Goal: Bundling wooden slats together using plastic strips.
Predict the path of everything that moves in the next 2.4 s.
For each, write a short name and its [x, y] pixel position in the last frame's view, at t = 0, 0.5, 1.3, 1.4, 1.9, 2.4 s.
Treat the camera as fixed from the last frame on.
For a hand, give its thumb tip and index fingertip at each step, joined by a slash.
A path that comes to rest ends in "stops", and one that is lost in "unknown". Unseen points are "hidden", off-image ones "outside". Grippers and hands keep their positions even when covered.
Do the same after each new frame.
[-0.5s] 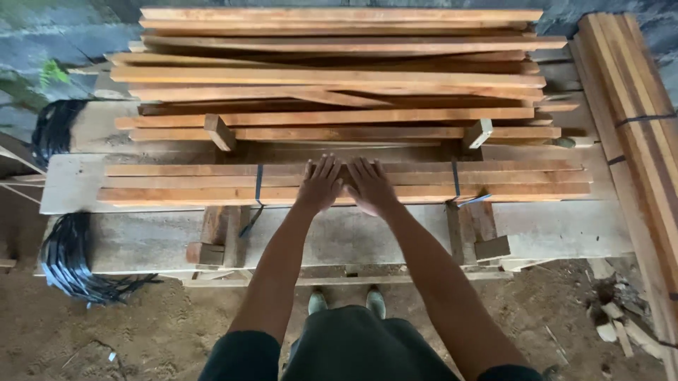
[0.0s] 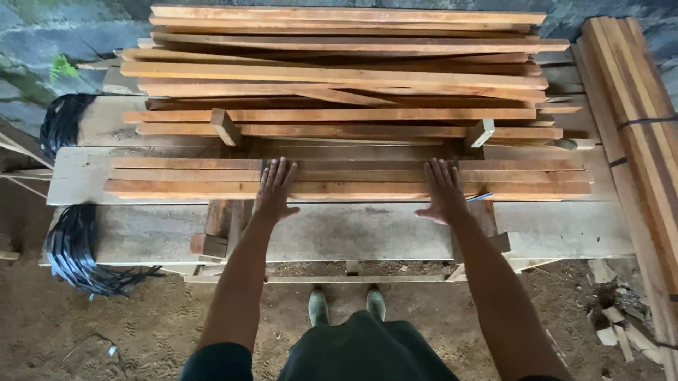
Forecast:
left hand: [295, 210]/[295, 164] [288, 199]/[299, 164] [288, 187]/[299, 161] [286, 196]/[298, 164] [279, 184]/[285, 165] [338, 186]/[339, 155]
right hand: [417, 214]/[425, 163] [423, 200]/[424, 163] [422, 197]/[421, 161] [421, 201]/[422, 163] [428, 190]/[426, 167] [358, 185]/[358, 156]

